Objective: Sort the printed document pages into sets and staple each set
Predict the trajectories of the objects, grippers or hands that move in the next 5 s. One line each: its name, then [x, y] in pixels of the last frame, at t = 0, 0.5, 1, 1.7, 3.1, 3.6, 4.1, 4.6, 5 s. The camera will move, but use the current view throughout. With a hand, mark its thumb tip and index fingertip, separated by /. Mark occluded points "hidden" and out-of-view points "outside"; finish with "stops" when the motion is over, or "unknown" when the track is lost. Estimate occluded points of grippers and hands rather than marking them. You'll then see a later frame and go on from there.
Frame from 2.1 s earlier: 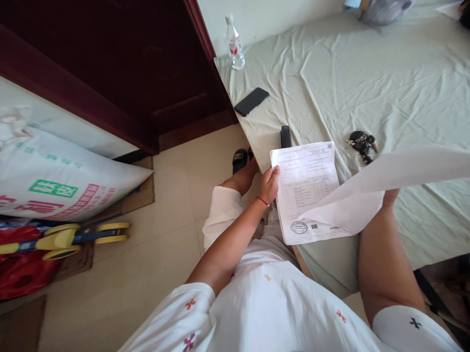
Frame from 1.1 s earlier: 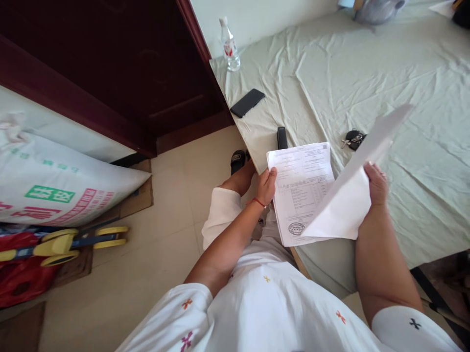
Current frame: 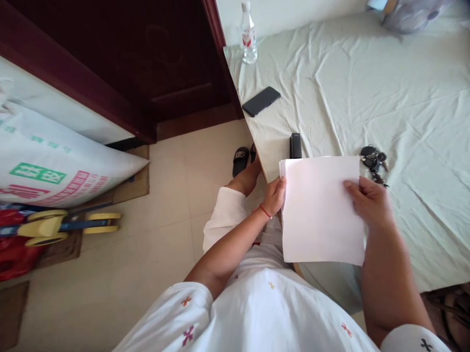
stack of white document pages: [322, 209] [323, 207] [322, 209] [322, 222] [321, 228] stops
left hand: [284, 178]/[287, 190] [291, 180]/[294, 185] [291, 179]/[296, 182] [297, 185]/[299, 186] [300, 187]/[299, 193] [294, 188]/[287, 201] [294, 190]/[288, 201] [291, 192]/[288, 203] [288, 192]/[286, 205]

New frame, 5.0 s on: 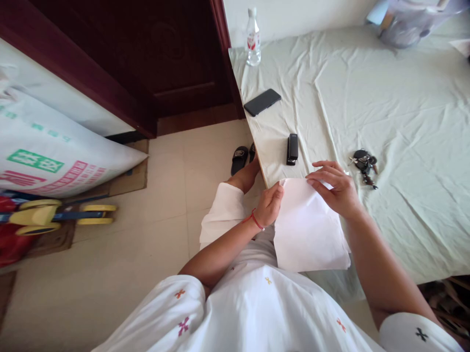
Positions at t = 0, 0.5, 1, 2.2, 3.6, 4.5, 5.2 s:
left hand: [283, 187]/[281, 200] [285, 185]/[284, 182] [284, 188]/[285, 188] [284, 187]/[282, 191] [287, 190]/[290, 194] [288, 187]/[289, 196] [289, 192]/[290, 198]
right hand: [311, 181]/[306, 182] [313, 182]/[306, 182] [312, 182]/[306, 182] [310, 182]/[305, 183] [300, 187]/[294, 186] [302, 183]/[301, 184] [301, 181]/[296, 182]

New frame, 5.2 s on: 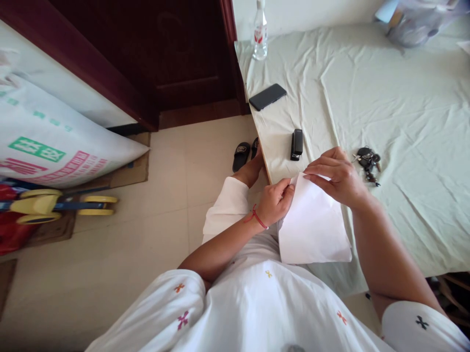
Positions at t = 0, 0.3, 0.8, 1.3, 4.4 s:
stack of white document pages: [314, 220] [314, 220] [314, 220] [314, 219] [332, 193]
left hand: [293, 185]/[294, 191] [293, 183]/[297, 184] [291, 182]/[294, 186] [289, 173]/[282, 188] [286, 180]/[283, 172]
right hand: [306, 175]/[301, 176] [307, 176]/[300, 177] [306, 175]/[300, 176] [296, 172]/[295, 174] [352, 205]/[357, 198]

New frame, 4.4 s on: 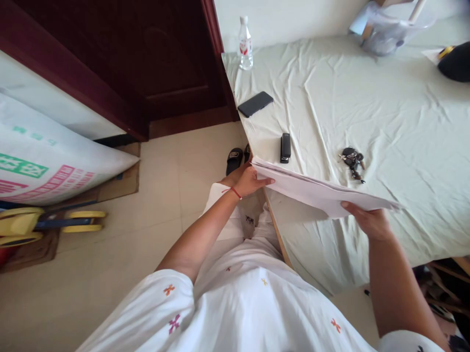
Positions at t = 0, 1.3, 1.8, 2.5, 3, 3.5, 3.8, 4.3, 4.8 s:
stack of white document pages: [322, 193] [312, 199] [297, 206] [301, 209] [296, 216] [296, 218] [295, 216] [292, 216] [296, 219]
left hand: [277, 182]/[274, 175] [271, 202]/[272, 193] [275, 200]/[275, 190] [280, 202]/[280, 187] [284, 184]/[281, 173] [286, 183]/[284, 174] [283, 177]/[284, 168] [284, 182]/[281, 194] [285, 198]/[278, 211]
right hand: [341, 203]/[346, 196] [324, 230]/[329, 223] [337, 213]/[338, 189] [318, 207]/[317, 200] [324, 186]/[318, 183] [310, 174]/[304, 170] [311, 174]/[307, 178] [301, 172]/[293, 162] [301, 166]/[297, 170]

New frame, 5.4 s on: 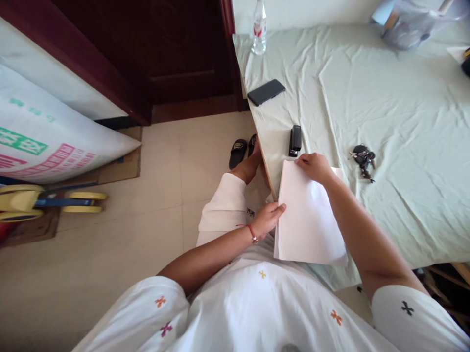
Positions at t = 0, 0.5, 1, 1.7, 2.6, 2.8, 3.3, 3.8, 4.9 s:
stack of white document pages: [308, 213] [310, 209] [310, 204] [309, 208] [306, 211] [307, 213] [309, 209] [310, 217] [314, 199]
left hand: [289, 204]/[289, 214] [287, 237]/[288, 236] [283, 239]/[275, 252] [280, 251]/[278, 258] [293, 182]/[285, 194] [293, 182]/[285, 196] [303, 217]/[289, 225] [300, 236]/[290, 239] [288, 153]/[285, 149]
right hand: [298, 162]/[297, 166] [299, 159]/[298, 165] [309, 151]/[309, 158] [305, 156]/[308, 164] [305, 158]/[304, 165] [297, 161]/[296, 165] [303, 154]/[303, 161] [303, 160]/[305, 168] [302, 152]/[303, 158]

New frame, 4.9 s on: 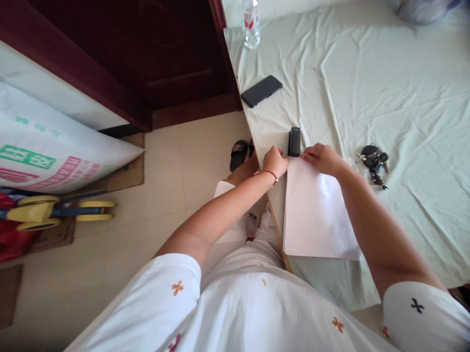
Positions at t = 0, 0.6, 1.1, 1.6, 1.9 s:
stack of white document pages: [317, 208] [317, 209] [319, 216] [314, 220] [316, 219]
left hand: [287, 157]/[284, 153] [279, 158]/[294, 149] [279, 159]/[291, 143] [292, 161]/[288, 161] [294, 167]/[290, 167]
right hand: [303, 156]/[305, 163] [303, 155]/[305, 162] [305, 162]/[307, 168] [300, 167]/[301, 173] [298, 165]/[298, 171]

